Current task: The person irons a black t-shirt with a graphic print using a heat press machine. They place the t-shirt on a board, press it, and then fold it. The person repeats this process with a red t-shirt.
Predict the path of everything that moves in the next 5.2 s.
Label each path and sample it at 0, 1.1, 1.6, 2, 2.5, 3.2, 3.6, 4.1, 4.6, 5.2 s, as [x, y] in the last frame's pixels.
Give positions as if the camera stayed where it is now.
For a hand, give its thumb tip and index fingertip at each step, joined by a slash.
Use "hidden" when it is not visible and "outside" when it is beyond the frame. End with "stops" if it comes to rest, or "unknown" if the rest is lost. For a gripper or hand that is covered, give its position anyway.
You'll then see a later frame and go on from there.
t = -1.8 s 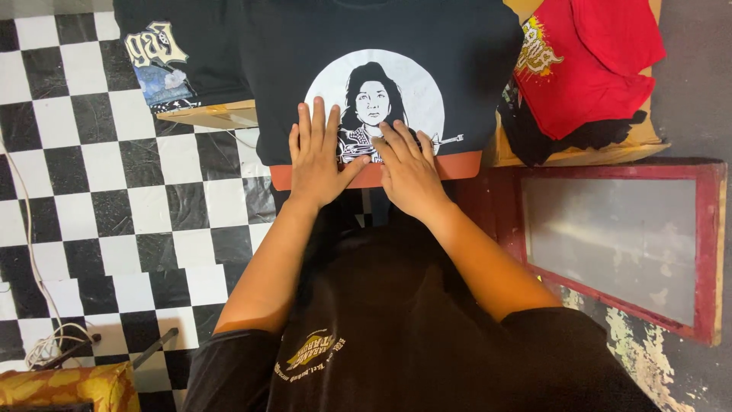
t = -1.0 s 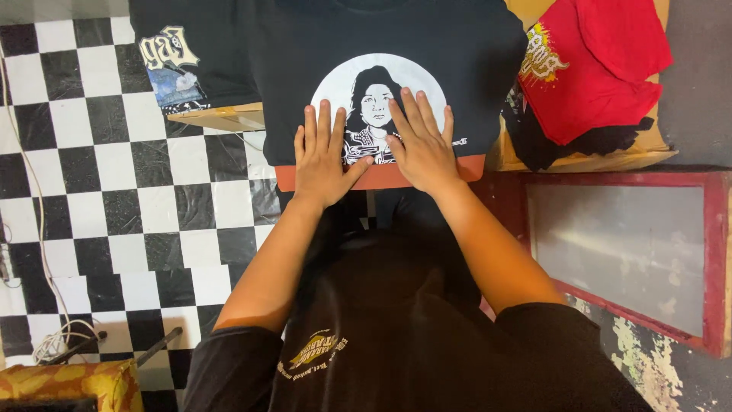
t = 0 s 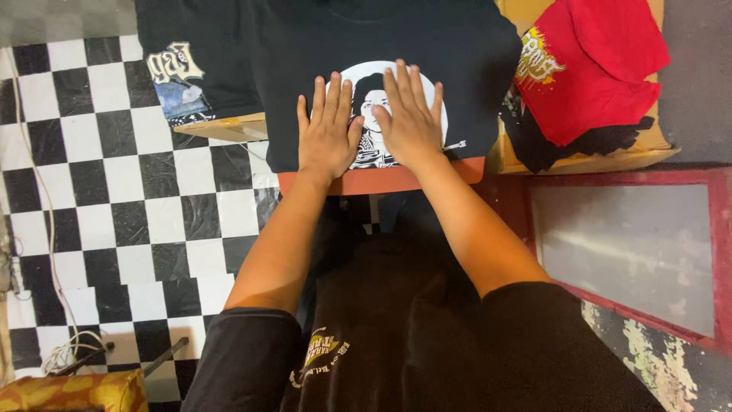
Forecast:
black t-shirt with white portrait print: [380, 82] [381, 83] [380, 124] [381, 144] [385, 123] [379, 135] [383, 127] [377, 129] [377, 136] [375, 136]
left hand: [360, 118]/[345, 81] [317, 164]/[311, 164] [288, 173]/[286, 166] [299, 226]/[294, 210] [249, 175]/[256, 171] [236, 172]/[241, 165] [252, 188]/[254, 171] [224, 174]/[218, 173] [213, 188]/[210, 183] [202, 175]/[202, 172]
right hand: [377, 103]/[391, 68] [464, 151]/[463, 149] [455, 187]/[458, 170] [472, 206]/[473, 195] [514, 162]/[500, 154] [539, 153]/[542, 136] [519, 152]/[526, 152] [518, 166]/[520, 164] [518, 173]/[523, 168] [513, 173]/[524, 167]

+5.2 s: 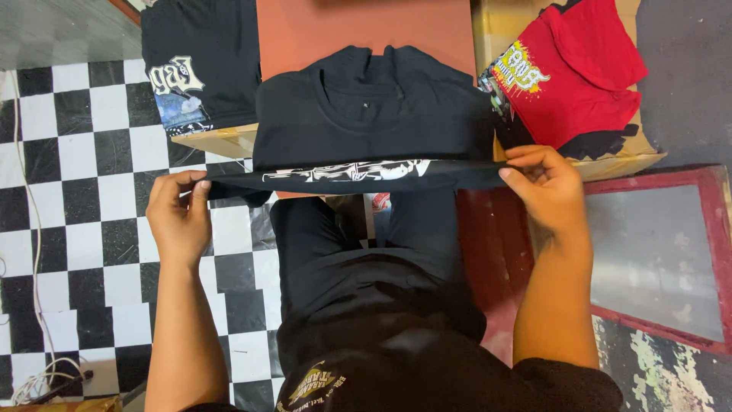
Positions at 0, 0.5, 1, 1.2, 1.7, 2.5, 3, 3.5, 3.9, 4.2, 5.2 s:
black t-shirt with white portrait print: [368, 137] [373, 136] [371, 141] [370, 143] [371, 147] [376, 154] [397, 141] [356, 138] [319, 149] [306, 148] [258, 165]
left hand: [203, 179]/[203, 175] [211, 182]/[197, 169] [215, 186]/[198, 164] [217, 189]/[203, 167] [220, 189]/[206, 166] [200, 158]/[178, 151] [270, 131]/[257, 121] [175, 127]/[152, 128] [73, 180]/[74, 167] [65, 205]/[62, 199] [200, 190]/[176, 178]
right hand: [503, 172]/[512, 166] [517, 164]/[537, 142] [489, 208]/[493, 177] [493, 213]/[498, 188] [482, 197]/[486, 189] [428, 206]/[445, 208] [315, 162]/[319, 150] [402, 184]/[395, 162] [437, 165]/[438, 159] [434, 147]/[436, 150] [282, 146]/[274, 120]

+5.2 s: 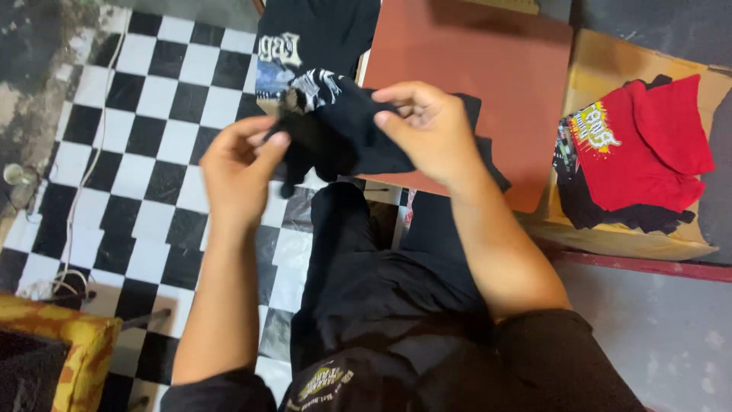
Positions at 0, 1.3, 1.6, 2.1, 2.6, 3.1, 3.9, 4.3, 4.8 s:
black t-shirt with white portrait print: [349, 132] [399, 148] [412, 157] [416, 159] [428, 155] [429, 161] [315, 164] [195, 222] [257, 158]
left hand: [291, 137]/[274, 121] [357, 126]/[386, 109] [392, 154]/[423, 158] [407, 161]/[411, 159] [368, 142]/[380, 127] [348, 171]/[360, 156] [194, 149]/[157, 108] [91, 203]/[66, 197] [156, 104]/[153, 95]
right hand: [377, 122]/[380, 97] [441, 180]/[454, 160] [462, 190]/[482, 179] [480, 190]/[503, 181] [534, 159]/[565, 153] [526, 149]/[559, 147] [406, 145]/[394, 129] [323, 201]/[306, 195] [326, 108]/[312, 100]

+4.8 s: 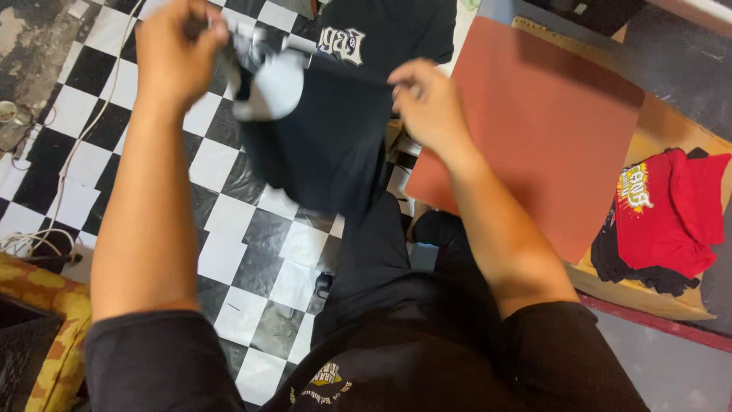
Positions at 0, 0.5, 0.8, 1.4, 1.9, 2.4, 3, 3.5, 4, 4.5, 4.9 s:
black t-shirt with white portrait print: [315, 126] [353, 29] [402, 26] stops
red t-shirt with yellow and white print: [670, 211] [670, 211] [670, 211] [670, 211] [670, 211] [634, 204] [678, 210] outside [569, 219] [532, 244] [483, 202]
left hand: [219, 35]/[220, 24] [259, 38]/[259, 15] [302, 88]/[302, 77] [477, 137]/[484, 133] [506, 149]/[514, 141] [504, 146]/[510, 139] [498, 163]/[504, 156] [562, 211]/[574, 196] [522, 191]/[532, 179] [506, 182]/[513, 180] [444, 114]/[444, 109]
right hand: [403, 94]/[392, 81] [396, 82]/[388, 63] [424, 111]/[420, 105] [554, 188]/[557, 179] [580, 182]/[590, 172] [558, 153]/[559, 159] [643, 185]/[658, 180] outside [570, 195]/[583, 176] [562, 200]/[576, 193] [512, 189]/[506, 174]

